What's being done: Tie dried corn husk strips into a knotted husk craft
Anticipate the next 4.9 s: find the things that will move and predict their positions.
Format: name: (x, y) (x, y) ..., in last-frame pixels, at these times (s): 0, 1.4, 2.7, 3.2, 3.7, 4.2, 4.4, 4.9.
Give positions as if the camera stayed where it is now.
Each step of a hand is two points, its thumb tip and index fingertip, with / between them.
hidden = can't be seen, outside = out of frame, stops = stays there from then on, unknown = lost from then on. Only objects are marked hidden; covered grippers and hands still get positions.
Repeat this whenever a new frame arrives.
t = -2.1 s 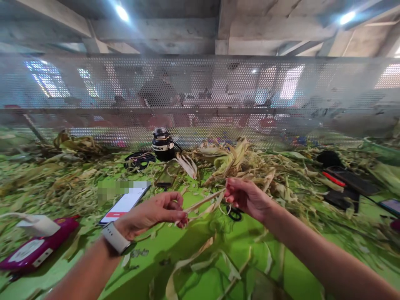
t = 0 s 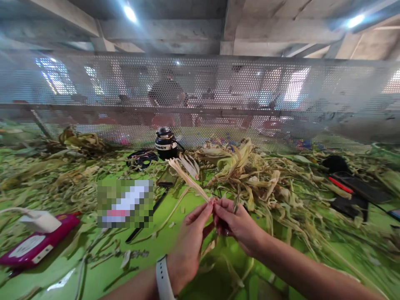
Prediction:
dried corn husk strip bundle: (195, 185) (246, 182) (196, 170) (204, 171) (219, 182) (220, 182) (210, 176) (224, 183)
left hand: (217, 207)/(217, 204) (220, 217)/(221, 227) (197, 193)/(198, 194) (202, 197)/(202, 198) (212, 209)/(215, 210) (211, 208)/(212, 213) (206, 201)/(210, 202) (215, 215)/(216, 219)
right hand: (212, 203)/(214, 214) (221, 204)/(218, 212) (240, 182)/(244, 184) (233, 190)/(230, 190) (218, 207)/(220, 198) (235, 185)/(236, 181) (231, 194)/(231, 190) (219, 215)/(219, 210)

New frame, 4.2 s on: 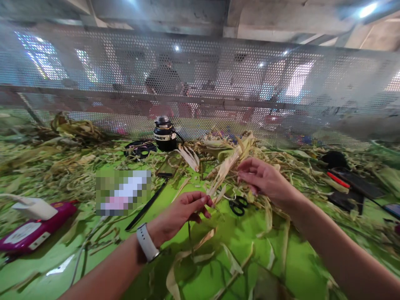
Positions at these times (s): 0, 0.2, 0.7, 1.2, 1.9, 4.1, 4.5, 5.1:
dried corn husk strip bundle: (223, 173) (212, 167) (226, 174) (212, 172) (218, 170) (196, 162) (227, 206) (209, 169)
left hand: (212, 199)/(213, 203) (208, 192)/(211, 193) (216, 205)/(217, 209) (208, 196)/(207, 197) (210, 196)/(212, 201) (188, 178)/(189, 180) unknown
right hand: (237, 177)/(238, 172) (233, 186)/(233, 181) (220, 206)/(220, 201) (225, 198)/(226, 201) (234, 185)/(238, 192) (215, 206)/(218, 216) (236, 198)/(239, 208) (222, 190)/(227, 198)

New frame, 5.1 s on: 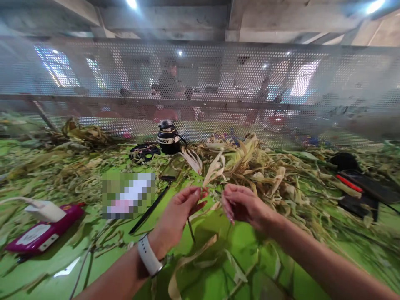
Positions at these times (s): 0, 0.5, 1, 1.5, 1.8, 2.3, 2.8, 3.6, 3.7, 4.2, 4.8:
dried corn husk strip bundle: (211, 172) (219, 174) (222, 174) (223, 175) (224, 181) (232, 189) (223, 209) (222, 206) (222, 207) (224, 220) (212, 225)
left hand: (204, 191)/(203, 190) (210, 199)/(212, 198) (210, 200)/(213, 200) (209, 201)/(213, 201) (210, 205)/(213, 200) (216, 212)/(220, 215) (223, 215)/(222, 221) (220, 212)/(217, 217) (219, 212)/(217, 217) (226, 232)/(225, 230) (219, 215)/(219, 218)
right hand: (225, 194)/(230, 202) (205, 210)/(206, 215) (208, 212)/(213, 217) (209, 207)/(217, 220) (212, 213)/(225, 225) (214, 207)/(221, 220) (229, 215)/(225, 218) (225, 213)/(234, 223) (225, 213)/(237, 223) (223, 205)/(236, 210) (216, 208)/(229, 216)

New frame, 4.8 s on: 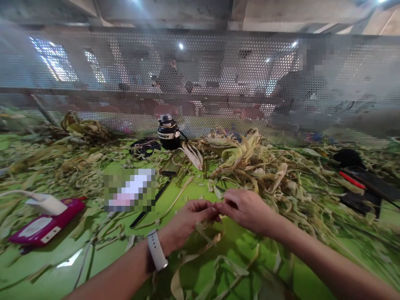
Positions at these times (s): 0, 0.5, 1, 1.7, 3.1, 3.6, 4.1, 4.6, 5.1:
dried corn husk strip bundle: (212, 220) (221, 208) (208, 219) (212, 215) (213, 212) (213, 207) (212, 211) (218, 193) (210, 204)
left hand: (220, 211)/(220, 214) (217, 205)/(218, 207) (219, 207)/(218, 209) (220, 212)/(217, 209) (216, 205)/(215, 198) (213, 205)/(216, 197) (211, 206)/(215, 197) (203, 191)/(200, 188) (208, 196)/(206, 194)
right hand: (216, 203)/(230, 212) (220, 195)/(229, 207) (219, 205)/(225, 212) (220, 202)/(226, 208) (222, 214)/(219, 207) (221, 204)/(216, 205) (219, 200)/(215, 204) (231, 195)/(228, 199) (227, 198)/(228, 200)

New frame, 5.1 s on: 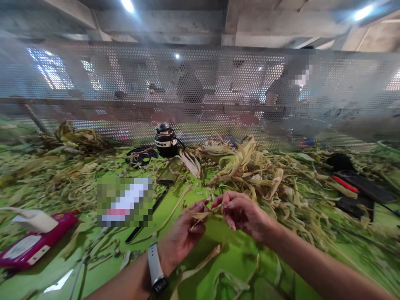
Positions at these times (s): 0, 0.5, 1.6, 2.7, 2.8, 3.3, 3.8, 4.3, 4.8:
dried corn husk strip bundle: (209, 213) (204, 215) (204, 219) (204, 222) (204, 223) (204, 228) (203, 227) (199, 227) (202, 213)
left hand: (206, 205)/(204, 203) (202, 200)/(199, 204) (211, 204)/(206, 210) (206, 200)/(200, 212) (208, 202)/(201, 212) (218, 216)/(212, 221) (217, 220)/(212, 217) (209, 216)/(210, 216) (209, 205)/(210, 211)
right hand: (226, 207)/(226, 208) (223, 211)/(223, 214) (213, 214)/(214, 214) (214, 220)/(212, 221) (215, 217)/(212, 218) (217, 221)/(217, 224) (216, 221)/(215, 224) (212, 226)/(213, 230) (212, 213)/(211, 217)

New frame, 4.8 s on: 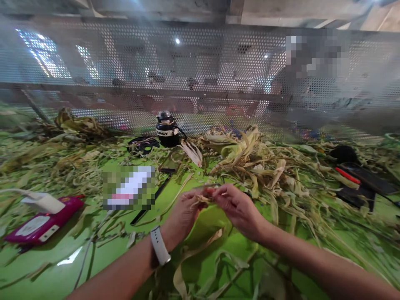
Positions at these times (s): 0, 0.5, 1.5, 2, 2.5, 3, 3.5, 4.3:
dried corn husk strip bundle: (205, 199) (218, 203) (218, 194) (219, 195) (210, 199) (224, 195) (224, 174) (197, 149)
black-handled scissors: hidden hidden (246, 205) (246, 205) (246, 205) (246, 205) (246, 205) (243, 196)
left hand: (212, 192)/(213, 198) (220, 205)/(219, 204) (199, 183)/(196, 184) (204, 187)/(199, 186) (202, 188)/(202, 193) (217, 203)/(217, 195) (213, 195)/(212, 197) (196, 177)/(192, 170)
right hand: (215, 199)/(214, 203) (213, 197)/(216, 199) (226, 178)/(232, 186) (235, 174)/(236, 180) (224, 192)/(228, 203) (234, 187)/(238, 198) (266, 165)/(264, 175) (253, 199)/(249, 196)

